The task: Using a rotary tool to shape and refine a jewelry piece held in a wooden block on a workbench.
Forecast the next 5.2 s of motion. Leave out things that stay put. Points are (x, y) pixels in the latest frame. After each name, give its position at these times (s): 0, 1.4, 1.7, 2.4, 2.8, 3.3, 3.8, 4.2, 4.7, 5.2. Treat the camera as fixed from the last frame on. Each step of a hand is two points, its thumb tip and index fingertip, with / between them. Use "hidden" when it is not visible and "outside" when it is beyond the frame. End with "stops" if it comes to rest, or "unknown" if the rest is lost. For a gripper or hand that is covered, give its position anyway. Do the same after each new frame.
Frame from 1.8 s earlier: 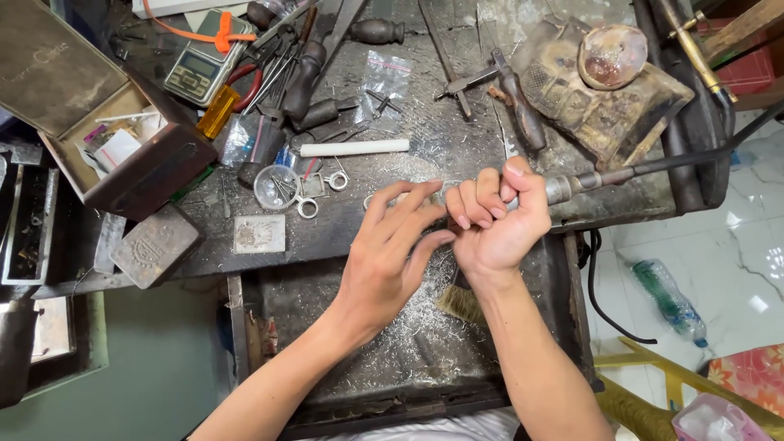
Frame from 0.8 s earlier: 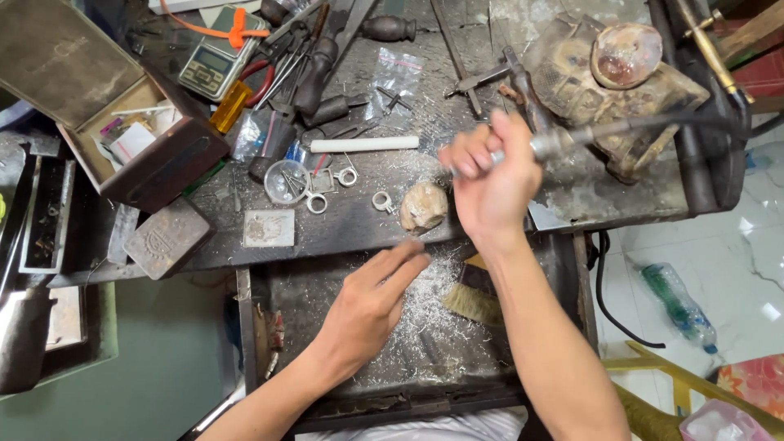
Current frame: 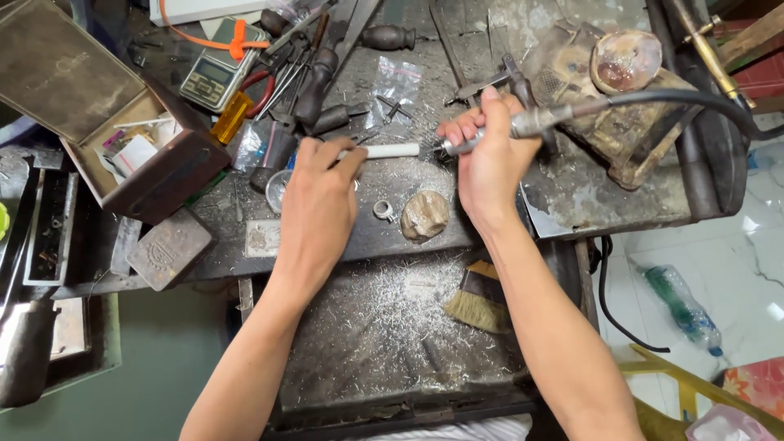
flex-shaft rotary tool handpiece: (522, 125) (554, 169) (545, 168) (538, 161) (536, 161) (565, 167) (571, 162) (560, 175) (550, 140) (518, 119)
silver ring: (383, 211) (429, 185) (430, 185) (429, 186) (429, 185) (428, 184) (392, 197) stops
left hand: (354, 162)/(363, 158) (424, 188)/(430, 181) (425, 188)/(428, 186) (424, 187)/(427, 185) (424, 186)/(428, 184) (424, 188)/(428, 181) (389, 208)/(406, 191) (441, 207)/(441, 178) (415, 257)/(399, 258) (351, 158)/(361, 146)
right hand: (490, 90)/(482, 120) (520, 123)/(516, 164) (504, 127)/(507, 166) (489, 129)/(502, 163) (486, 130)/(500, 164) (520, 130)/(526, 165) (529, 127)/(530, 163) (513, 139)/(515, 176) (509, 102)/(509, 139) (484, 82)/(480, 114)

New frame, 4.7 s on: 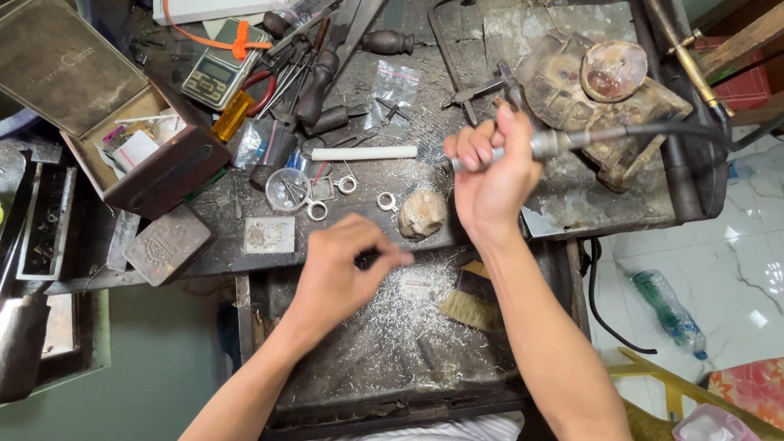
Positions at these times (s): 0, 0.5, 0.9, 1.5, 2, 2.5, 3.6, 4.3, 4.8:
flex-shaft rotary tool handpiece: (541, 146) (511, 126) (513, 126) (549, 169) (552, 179) (544, 179) (527, 173) (534, 177) (544, 185)
silver ring: (386, 201) (386, 201) (386, 201) (408, 192) (418, 192) stops
left hand: (410, 258)/(395, 258) (349, 160)/(358, 148) (353, 159)/(360, 149) (403, 199)/(412, 168) (416, 202)/(421, 183) (416, 197)/(420, 185) (416, 194)/(417, 192) (416, 194)/(416, 193) (416, 197)/(420, 185)
right hand: (503, 109)/(502, 144) (478, 90)/(475, 120) (484, 86)/(480, 118) (540, 121)/(516, 163) (531, 130)/(516, 172) (515, 134)/(506, 175) (479, 140)/(490, 172) (489, 140)/(496, 172) (501, 148)/(505, 181)

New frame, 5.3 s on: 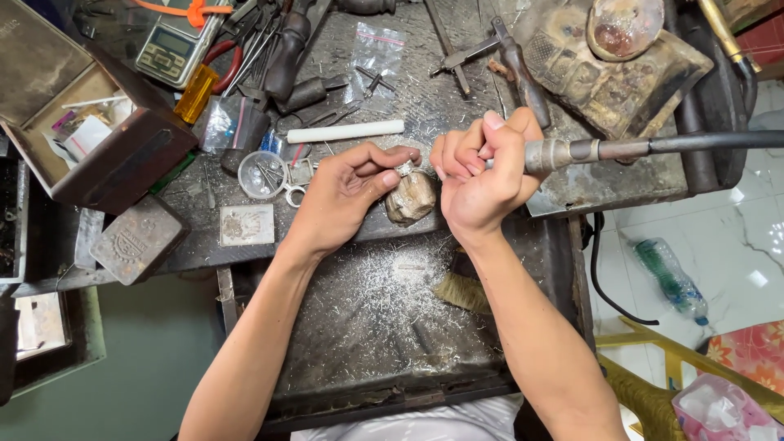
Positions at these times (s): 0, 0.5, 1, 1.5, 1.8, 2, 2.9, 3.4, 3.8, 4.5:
flex-shaft rotary tool handpiece: (535, 156) (532, 155) (532, 155) (526, 152) (525, 152) (521, 150) (520, 160) (518, 155) (518, 154) (558, 141)
left hand: (401, 176)/(407, 165) (401, 174)/(403, 166) (400, 174)/(404, 167) (402, 174)/(408, 173) (402, 174)/(407, 172) (402, 176)/(396, 180) (404, 175)/(395, 180) (405, 176)/(392, 179) (405, 175)/(394, 179) (403, 181)/(398, 166)
right hand: (486, 114)/(493, 154) (482, 113)/(491, 151) (481, 115)/(490, 153) (474, 114)/(485, 152) (473, 114)/(484, 150) (469, 121)/(489, 152) (470, 130)/(482, 157) (467, 126)/(484, 153) (467, 124)/(484, 154) (510, 100)/(515, 139)

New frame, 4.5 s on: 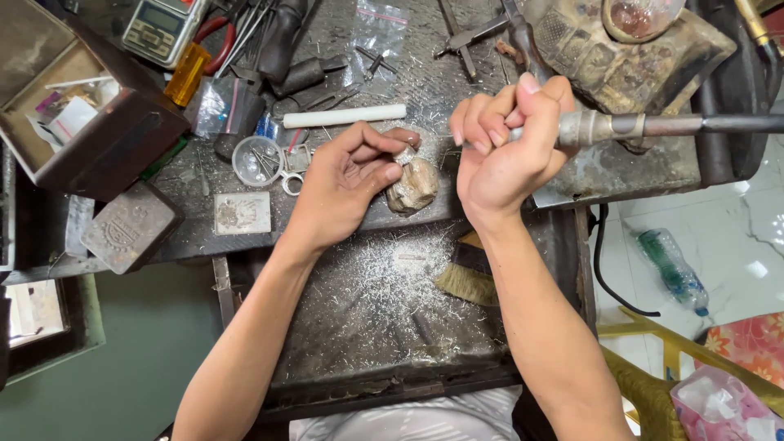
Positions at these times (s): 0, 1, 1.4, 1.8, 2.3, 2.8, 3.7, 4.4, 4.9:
flex-shaft rotary tool handpiece: (568, 129) (507, 92) (538, 110) (553, 123) (553, 127) (545, 132) (535, 124) (531, 133) (529, 140)
silver ring: (404, 156) (376, 162) (376, 162) (388, 151) (401, 156) (407, 153) stops
left hand: (404, 169)/(399, 153) (334, 114)/(340, 106) (365, 162)/(385, 133) (382, 156)/(401, 137) (395, 164)/(410, 143) (403, 159)/(411, 138) (406, 161)/(395, 167) stops
right hand: (519, 83)/(522, 126) (471, 45)/(473, 84) (513, 55)/(492, 100) (520, 69)/(505, 117) (518, 72)/(506, 123) (503, 79)/(501, 128) (481, 95)/(495, 133) (481, 99)/(491, 139) (480, 103)/(487, 142)

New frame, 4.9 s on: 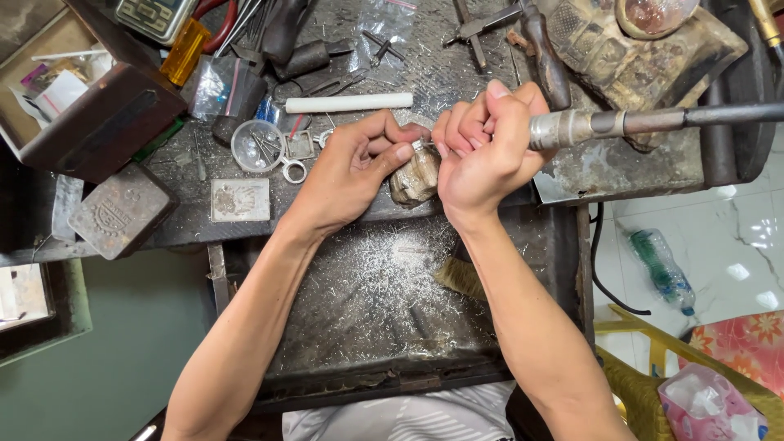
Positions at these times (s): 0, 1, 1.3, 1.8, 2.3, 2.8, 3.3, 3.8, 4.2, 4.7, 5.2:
flex-shaft rotary tool handpiece: (541, 132) (571, 137) (578, 145) (562, 158) (557, 156) (557, 111) (510, 72) (515, 74) (544, 86) (576, 123) (562, 132)
silver ring: (418, 146) (399, 144) (378, 171) (366, 166) (366, 166) (366, 166) (366, 166) (366, 166) (366, 166) (400, 146) (414, 145)
left hand: (413, 149)/(401, 156) (397, 157)/(398, 126) (377, 175)/(391, 155) (430, 180)/(425, 167) (423, 186)/(421, 166) (400, 245)/(389, 227) (351, 111)/(349, 103) (345, 100)/(347, 108) (350, 135)/(356, 117) (395, 157)/(405, 115) (408, 150)/(417, 140)
right hand: (493, 92)/(498, 133) (524, 87)/(522, 133) (531, 98)/(529, 142) (510, 116)/(510, 158) (503, 119)/(506, 157) (516, 63)/(508, 108) (474, 24)/(466, 66) (480, 28)/(470, 69) (509, 33)/(496, 76) (545, 63)/(531, 116) (518, 80)/(518, 128)

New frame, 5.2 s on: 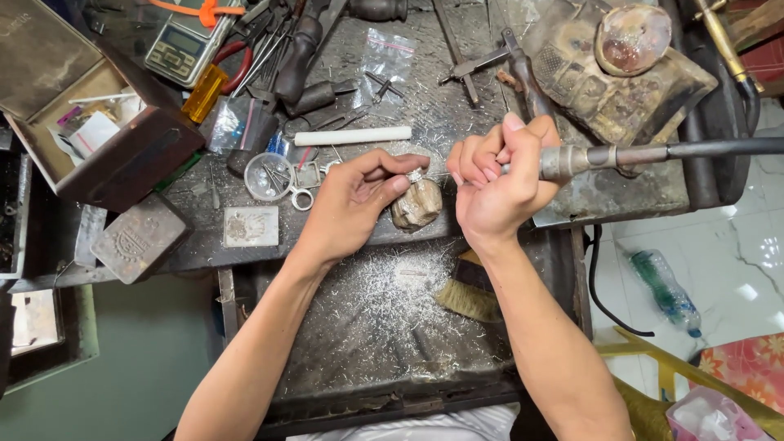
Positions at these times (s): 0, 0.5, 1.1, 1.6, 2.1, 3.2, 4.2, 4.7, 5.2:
flex-shaft rotary tool handpiece: (550, 163) (544, 164) (535, 167) (531, 169) (529, 171) (564, 173) (564, 156) (513, 112) (536, 122)
silver ring: (415, 176) (415, 178) (414, 179) (415, 179) (414, 180) (412, 177) (379, 182) stops
left hand: (410, 180)/(418, 170) (415, 181)/(418, 182) (413, 182)/(414, 188) (413, 183)/(416, 187) (412, 182)/(415, 185) (407, 184)/(414, 175) (375, 186)/(387, 163) (367, 132)/(366, 131) (355, 164)/(384, 151)
right hand: (508, 118)/(511, 160) (497, 122)/(502, 161) (484, 126)/(494, 165) (481, 129)/(491, 166) (478, 131)/(491, 168) (514, 132)/(521, 170) (520, 114)/(524, 151) (472, 68)/(472, 102) (503, 75)/(495, 114)

